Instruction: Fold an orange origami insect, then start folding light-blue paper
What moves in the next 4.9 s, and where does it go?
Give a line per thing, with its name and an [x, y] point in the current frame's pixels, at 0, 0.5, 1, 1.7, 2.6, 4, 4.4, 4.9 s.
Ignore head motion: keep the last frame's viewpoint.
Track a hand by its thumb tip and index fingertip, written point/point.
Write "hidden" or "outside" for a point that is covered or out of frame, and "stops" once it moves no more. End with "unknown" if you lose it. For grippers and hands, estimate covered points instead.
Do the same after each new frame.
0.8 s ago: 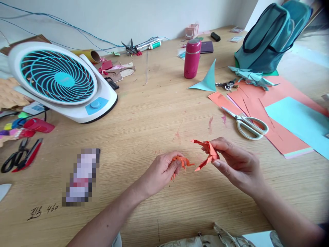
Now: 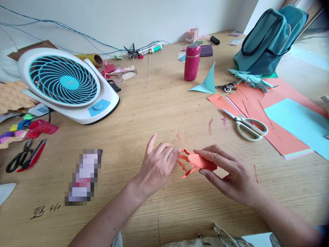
orange origami insect piece: [181, 160] [178, 159] [176, 158] [178, 161] [179, 164] stops
orange origami insect piece: [200, 162] [191, 159] [190, 158] [196, 163] [198, 165] [195, 168] [197, 166] [199, 167]
left hand: [172, 157]/[181, 152] [175, 163]/[183, 142] [176, 162]/[183, 153] [183, 168]/[185, 157] [188, 172]/[187, 161] [186, 173]/[185, 164] [186, 171]/[186, 159] [187, 174]/[185, 161]
right hand: [202, 170]/[194, 152] [196, 165]/[189, 151] [195, 163]/[190, 151] [194, 168]/[187, 158] [194, 168]/[188, 162] [194, 170]/[185, 164] [193, 171]/[185, 159] [194, 172]/[188, 161]

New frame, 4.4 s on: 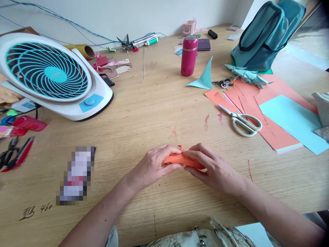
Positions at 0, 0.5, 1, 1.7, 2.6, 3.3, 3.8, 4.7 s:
left hand: [182, 167]/[181, 155] [183, 170]/[180, 157] [183, 168]/[181, 158] [183, 168]/[182, 160] [186, 169]/[184, 157] [185, 166]/[184, 158] [186, 171]/[182, 158] [174, 168]/[174, 161]
right hand: [189, 167]/[180, 155] [189, 168]/[183, 157] [189, 166]/[186, 157] [189, 167]/[186, 159] [187, 167]/[186, 159] [187, 167]/[184, 159] [187, 166]/[183, 160] [185, 167]/[179, 158]

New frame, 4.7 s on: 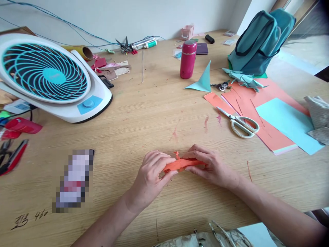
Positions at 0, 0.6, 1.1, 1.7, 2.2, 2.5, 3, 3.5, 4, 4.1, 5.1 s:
orange origami insect piece: [175, 165] [177, 165] [176, 167] [173, 158] [176, 159] [177, 160] [178, 159] [177, 161] [177, 164] [177, 164] [177, 161]
orange origami insect piece: [191, 163] [192, 163] [192, 164] [185, 146] [186, 145] [183, 144] [180, 144] stops
left hand: [175, 170]/[176, 163] [177, 169]/[176, 162] [178, 170]/[177, 165] [176, 165]/[168, 160] [168, 162]/[167, 161] [172, 167]/[172, 165] [175, 168]/[173, 166] [180, 134]/[179, 140] [180, 136]/[179, 141] [179, 136]/[179, 142] [178, 136]/[181, 140]
right hand: [186, 169]/[181, 160] [188, 167]/[181, 160] [187, 170]/[180, 162] [201, 152]/[199, 135] [194, 139]/[194, 140] [186, 138]/[186, 139] [179, 137]/[183, 138] [180, 136]/[184, 138] [180, 136]/[185, 141] [180, 136]/[184, 141] [184, 133]/[185, 140]

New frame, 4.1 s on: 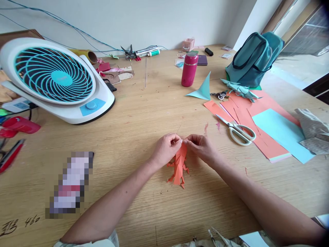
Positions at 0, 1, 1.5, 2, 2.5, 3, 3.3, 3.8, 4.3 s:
orange origami insect piece: [178, 169] [179, 166] [178, 169] [181, 161] [177, 155] [172, 161] [170, 163] [162, 132] [141, 104]
orange origami insect piece: [181, 153] [182, 151] [181, 151] [181, 149] [180, 146] [178, 149] [178, 148] [163, 120] [140, 96]
left hand: [180, 142]/[180, 147] [180, 141]/[182, 145] [165, 164]/[167, 165] [186, 168]/[177, 154] [175, 162]/[171, 142] [160, 165]/[161, 154] [164, 174]/[162, 171] [159, 140]/[155, 138] [141, 104]/[140, 104]
right hand: [182, 141]/[185, 147] [186, 139]/[186, 145] [198, 159]/[196, 158] [209, 161]/[205, 159] [217, 166]/[212, 168] [201, 164]/[198, 165] [184, 163]/[183, 165] [167, 132]/[166, 130] [140, 102]/[142, 100]

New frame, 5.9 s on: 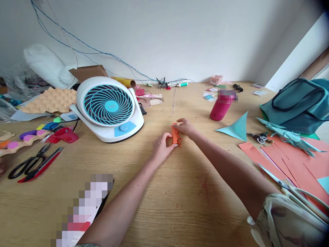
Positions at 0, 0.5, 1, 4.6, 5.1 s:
left hand: [176, 145]/[172, 138] [177, 144]/[173, 140] [176, 143]/[174, 141] [167, 154]/[169, 154] [173, 146]/[173, 145]
right hand: [174, 123]/[175, 122] [173, 125]/[173, 124] [174, 125]/[174, 124] [197, 140]/[197, 135] [179, 143]/[180, 142]

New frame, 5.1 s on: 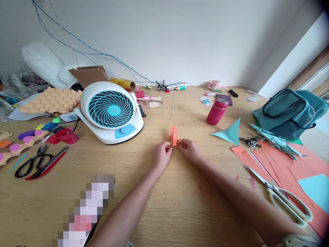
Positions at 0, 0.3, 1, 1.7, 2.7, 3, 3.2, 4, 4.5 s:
orange origami insect piece: [174, 139] [173, 134] [173, 131] stops
orange origami insect piece: [174, 131] [174, 126] stops
left hand: [171, 148]/[171, 148] [170, 142]/[171, 142] [163, 138]/[165, 133] [166, 139]/[169, 138] [165, 138]/[168, 137] [163, 138]/[168, 137] [163, 138]/[167, 137] [163, 135]/[167, 138] [164, 135]/[166, 139]
right hand: [177, 146]/[177, 145] [175, 139]/[177, 140] [183, 138]/[184, 138] [179, 139]/[180, 138] [184, 131]/[184, 133] [184, 131]/[184, 133] [185, 131]/[185, 134] [189, 130]/[187, 135] [189, 130]/[186, 135]

